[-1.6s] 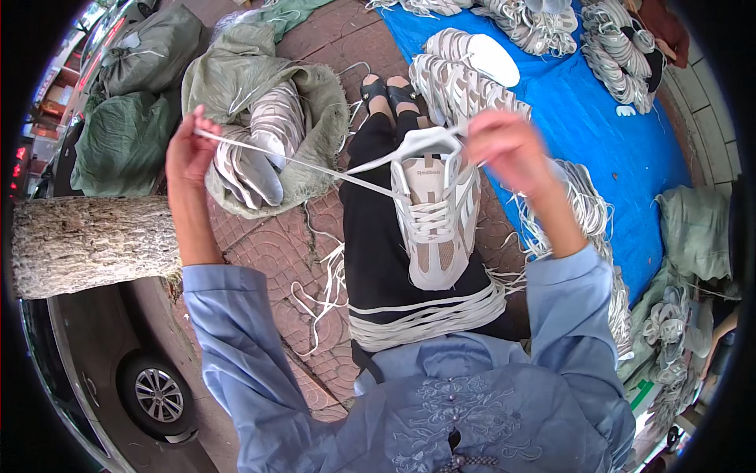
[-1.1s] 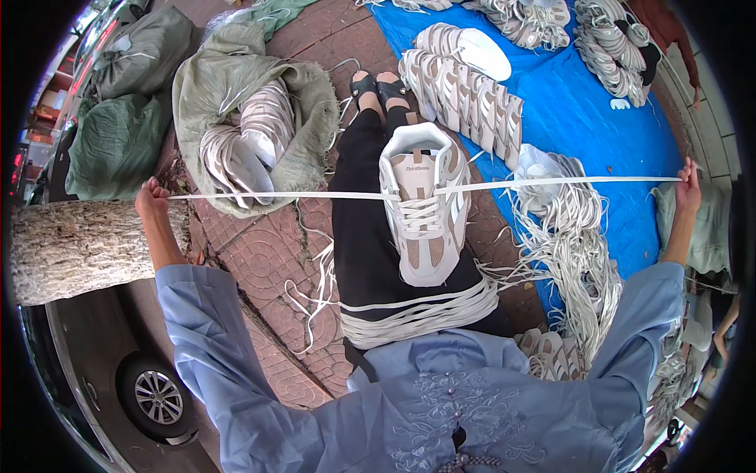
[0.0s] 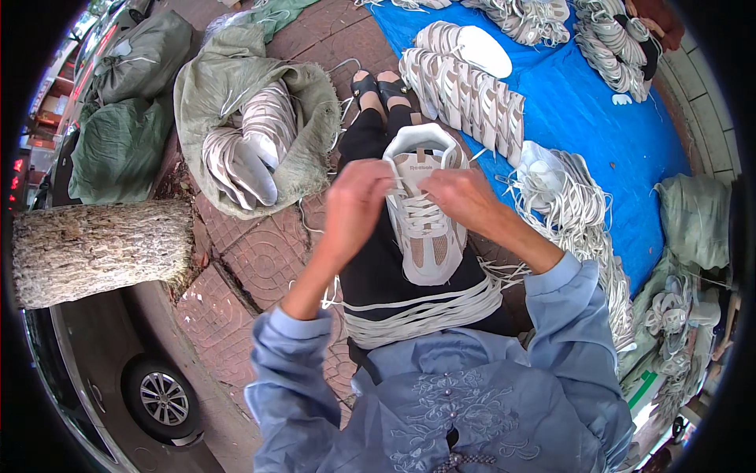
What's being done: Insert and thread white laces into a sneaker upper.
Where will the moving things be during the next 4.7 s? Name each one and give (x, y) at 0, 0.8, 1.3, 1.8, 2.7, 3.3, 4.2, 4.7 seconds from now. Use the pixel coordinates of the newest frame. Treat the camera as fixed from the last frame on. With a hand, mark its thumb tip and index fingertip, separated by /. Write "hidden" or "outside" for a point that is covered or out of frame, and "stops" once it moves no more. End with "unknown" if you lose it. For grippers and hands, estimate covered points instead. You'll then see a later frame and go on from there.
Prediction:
white shoelace: (421, 205) (424, 208) (425, 213) (422, 219) stops
left hand: (387, 181)/(388, 174) (412, 189)/(413, 184) (411, 196)/(412, 190) (405, 207)/(407, 197) (403, 205)/(407, 193) (399, 206)/(403, 195) (395, 203)/(402, 197) (405, 203)/(407, 197)
right hand: (430, 192)/(430, 190) (447, 200)/(448, 199) (443, 191)/(446, 191) (429, 206)/(435, 202) (431, 190)/(430, 187) (425, 193)/(420, 190) (421, 194)/(414, 190) (427, 194)/(423, 187)

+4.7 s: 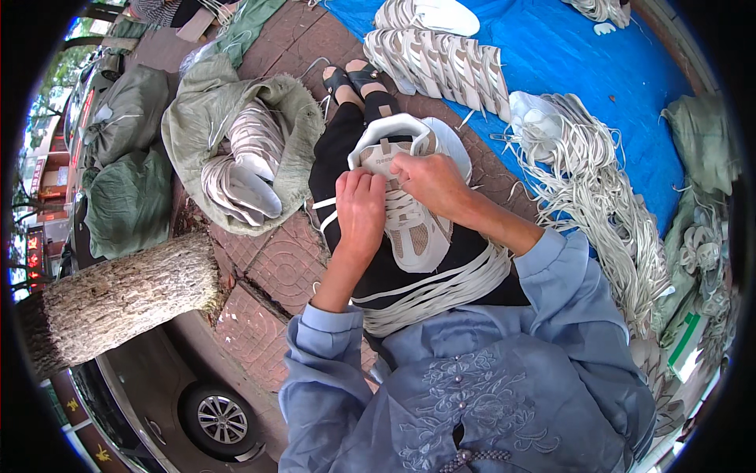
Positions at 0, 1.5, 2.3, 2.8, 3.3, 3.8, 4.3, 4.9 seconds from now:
white shoelace: (402, 203) (404, 204) (403, 205) (402, 205) (405, 200) (406, 199) (370, 192) (402, 197)
left hand: (383, 189)/(383, 182) (386, 190)/(385, 179) (381, 191)/(382, 180) (381, 191)/(381, 178) (385, 183)/(383, 179) (380, 187)/(380, 177) (411, 198)/(408, 193) (385, 183)/(382, 178)
right hand: (405, 175)/(399, 168) (393, 171)/(380, 163) (389, 172)/(380, 159) (384, 167)/(363, 154) (393, 165)/(374, 154) (389, 165)/(373, 155) (406, 167)/(393, 158) (404, 173)/(407, 172)

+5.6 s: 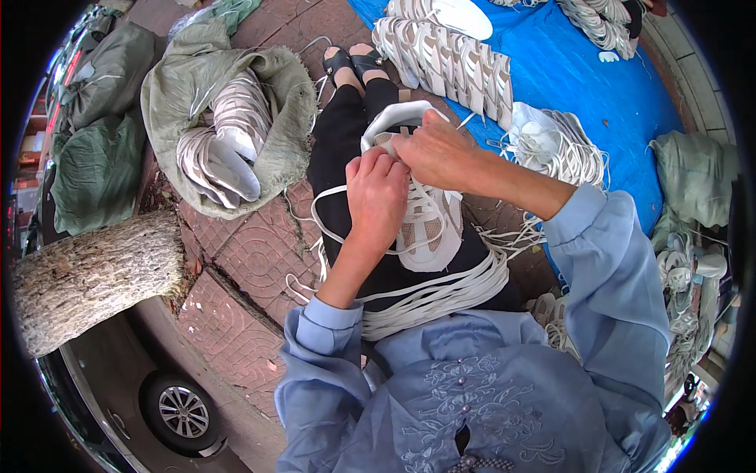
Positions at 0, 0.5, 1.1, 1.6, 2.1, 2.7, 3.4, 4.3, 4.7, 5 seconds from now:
white shoelace: (419, 201) (410, 203) (411, 208) (417, 215) (417, 200) (413, 202) (417, 200) (409, 192) (412, 181) (410, 179)
left hand: (403, 177)/(404, 169) (396, 182)/(392, 177) (389, 189)/(389, 180) (395, 194)/(393, 185) (393, 185)/(393, 178) (388, 191)/(388, 185) (391, 184)/(391, 179) (347, 176)/(351, 170) (229, 187)/(231, 184) (149, 190)/(149, 193)
right hand: (409, 159)/(409, 160) (402, 162)/(399, 159) (405, 169)/(386, 155) (409, 168)/(403, 161) (422, 155)/(400, 137) (419, 155)/(396, 137) (421, 155)/(401, 139) (425, 145)/(412, 135) (466, 96)/(460, 87) (514, 65)/(506, 51)

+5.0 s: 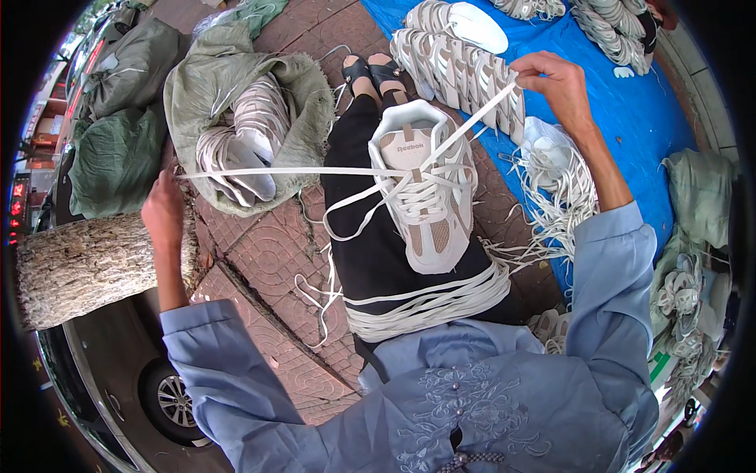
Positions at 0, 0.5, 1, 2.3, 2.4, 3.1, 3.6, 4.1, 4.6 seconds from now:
white shoelace: (416, 187) (419, 191) (439, 178) (420, 195) stops
left hand: (169, 181)/(169, 183) (225, 188)/(230, 170) (432, 209)/(435, 188) (408, 183)/(397, 153) (408, 186)/(397, 156) (385, 170)/(389, 158) (401, 190)/(395, 182) (394, 182)/(395, 175) (373, 178)/(371, 181)
right hand: (521, 80)/(514, 65) (490, 70)/(484, 50) (443, 185)/(450, 186) (438, 186)/(452, 192) (439, 184)/(453, 191) (458, 185)/(467, 191) (453, 196)/(461, 188) (440, 172)/(453, 179) (438, 171)/(445, 181)

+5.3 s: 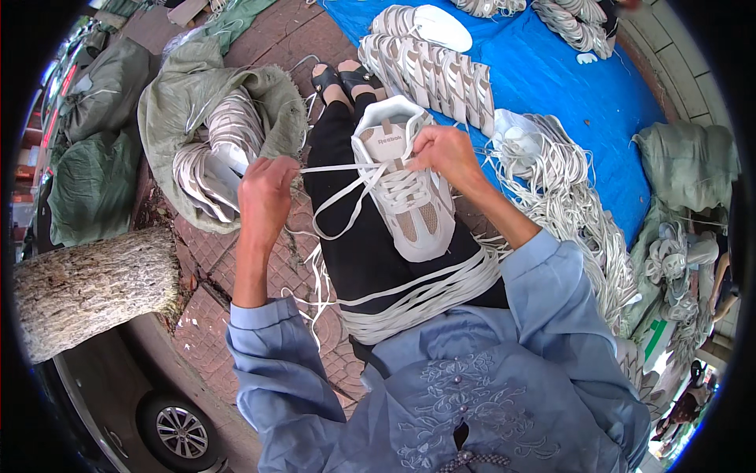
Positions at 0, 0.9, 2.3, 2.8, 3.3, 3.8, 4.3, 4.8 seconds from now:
left hand: (293, 171)/(293, 168) (352, 206)/(345, 197) (383, 179)/(382, 161) (388, 168)/(390, 173) (388, 178)/(392, 178) (375, 173)/(380, 160) (364, 162)/(363, 159) (366, 187)/(365, 179)
right hand: (411, 169)/(418, 156) (414, 158)/(405, 160) (425, 161)/(413, 149) (438, 160)/(435, 150) (466, 121)/(470, 120) (495, 103)/(498, 104) (480, 116)/(475, 108) (392, 167)/(383, 165)

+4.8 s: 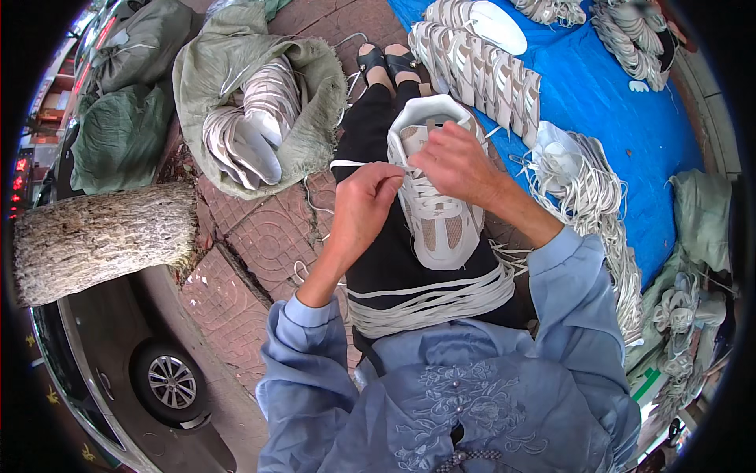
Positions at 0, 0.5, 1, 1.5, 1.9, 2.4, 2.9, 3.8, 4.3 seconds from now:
white shoelace: (429, 189) (430, 190) (424, 191) (432, 192) (435, 195) (440, 192) (446, 194) (437, 190) (424, 183)
left hand: (396, 182)/(396, 173) (404, 185)/(404, 179) (385, 186)/(392, 174) (417, 191)/(419, 190) (421, 192)/(422, 198) (417, 191)/(421, 184) (430, 186)/(432, 181) (412, 184)/(420, 168) (347, 176)/(349, 172)
right hand: (426, 166)/(418, 163) (429, 172)/(420, 156) (429, 178)/(420, 170) (447, 174)/(442, 160) (446, 172)/(429, 164) (472, 179)/(473, 176) (495, 199)/(499, 197) (504, 173)/(507, 173) (522, 159)/(525, 160)

